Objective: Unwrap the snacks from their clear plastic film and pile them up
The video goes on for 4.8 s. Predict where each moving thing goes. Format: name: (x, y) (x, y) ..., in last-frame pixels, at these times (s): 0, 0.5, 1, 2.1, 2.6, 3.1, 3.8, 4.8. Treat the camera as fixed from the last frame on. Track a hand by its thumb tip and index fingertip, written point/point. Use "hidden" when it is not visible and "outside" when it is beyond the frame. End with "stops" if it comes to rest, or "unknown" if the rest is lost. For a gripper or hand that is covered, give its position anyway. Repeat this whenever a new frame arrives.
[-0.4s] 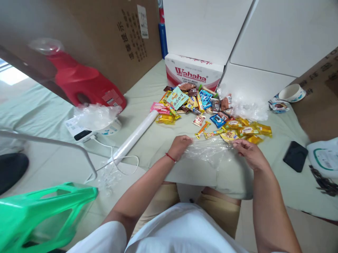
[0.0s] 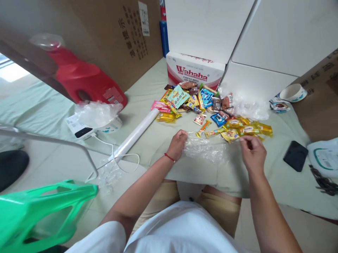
clear plastic film sheet: (209, 149) (200, 145) (197, 151) (200, 154) (196, 155) (200, 157) (198, 155) (195, 157)
left hand: (189, 135)/(186, 137) (185, 132)/(182, 135) (169, 132)/(166, 128) (191, 142)/(193, 133) (179, 129)/(187, 127) (191, 147)/(193, 142) (188, 151)/(194, 145) unknown
right hand: (236, 139)/(236, 138) (206, 154)/(202, 153) (199, 178)/(192, 174) (196, 166)/(192, 164) (166, 184)/(160, 171) (166, 183)/(161, 169) (166, 179)/(160, 169) (213, 125)/(205, 122)

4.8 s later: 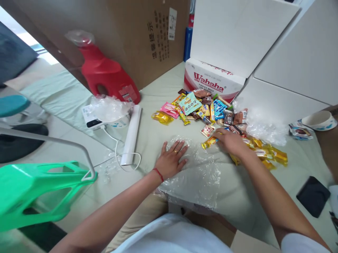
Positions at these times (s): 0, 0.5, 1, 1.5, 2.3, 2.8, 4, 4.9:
clear plastic film sheet: (196, 171) (194, 172) (195, 171) (195, 175) (189, 173) (185, 171) (185, 170) (189, 155)
yellow and orange snack bars: (212, 141) (215, 113) (212, 108) (227, 116) (196, 159) (190, 155) (187, 159) (191, 163)
right hand: (221, 140)/(213, 135) (214, 113)/(221, 115) (208, 115)/(217, 112) (222, 122)/(228, 120) (195, 153)/(199, 144) (188, 165)/(192, 153) (189, 162)/(188, 151) (213, 174)/(210, 175)

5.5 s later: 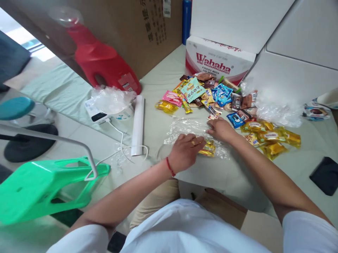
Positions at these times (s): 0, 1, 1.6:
clear plastic film sheet: (196, 138) (195, 146) (203, 150)
left hand: (195, 148)/(203, 146) (179, 133)/(173, 130) (201, 146)/(202, 148)
right hand: (208, 131)/(208, 126) (202, 161)/(192, 154) (215, 158)/(210, 150)

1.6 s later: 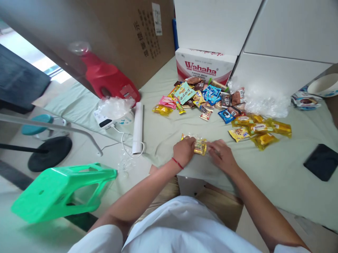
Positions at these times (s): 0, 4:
clear plastic film sheet: (195, 145) (303, 100)
yellow and orange snack bars: (195, 145) (303, 100)
right hand: (206, 151)/(202, 145) (237, 143)/(238, 144)

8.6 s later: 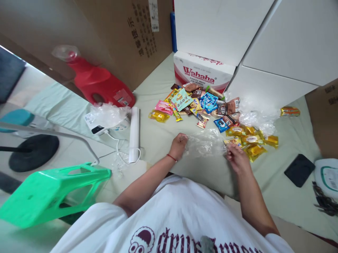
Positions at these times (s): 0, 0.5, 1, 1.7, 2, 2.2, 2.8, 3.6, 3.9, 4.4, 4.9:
clear plastic film sheet: (206, 144) (205, 146) (208, 149) (198, 140) (203, 139) (204, 140) (210, 143) (202, 150) (201, 150) (199, 149) (205, 150)
left hand: (191, 135)/(187, 139) (193, 136)/(189, 138) (193, 149)/(189, 150) (181, 135)/(179, 138) (178, 131)/(177, 128) (183, 138)/(188, 126) (192, 145)/(196, 144) (180, 150)/(179, 153) (180, 147)/(181, 143) (170, 154)/(178, 142) (197, 149)/(199, 145)
right hand: (226, 145)/(227, 147) (200, 156)/(197, 152) (197, 151)/(198, 152) (217, 144)/(221, 145) (223, 141)/(226, 142) (223, 141)/(225, 143) (225, 143)/(228, 144) (187, 176)/(180, 169) (188, 179)/(182, 171) (193, 159)/(185, 154) (182, 167)/(177, 157)

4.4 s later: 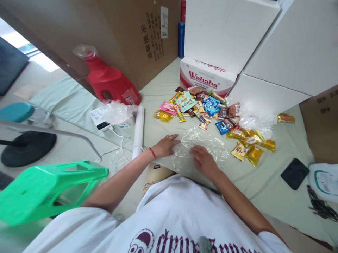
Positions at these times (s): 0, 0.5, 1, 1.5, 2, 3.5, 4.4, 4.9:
clear plastic film sheet: (201, 149) (206, 151) (210, 149) (208, 154) (204, 156) stops
dark brown snack packet: (223, 112) (223, 112) (223, 112) (232, 113) (202, 152) (202, 159) (205, 157) (205, 157)
golden yellow snack packet: (163, 116) (163, 116) (163, 116) (163, 116) (163, 116) (163, 116) (171, 127) (173, 128)
left hand: (172, 153)/(181, 142) (199, 149)/(201, 145) (192, 148)/(189, 132) (183, 160)/(190, 134) (178, 161)/(188, 135) (190, 148)/(192, 137) (189, 149)/(191, 140) (190, 148)/(191, 137)
right hand: (195, 158)/(188, 153) (184, 166)/(179, 156) (223, 136)/(221, 137) (236, 116)/(237, 111) (208, 147)/(208, 147) (202, 164)/(197, 154) (179, 133)/(177, 123) unknown

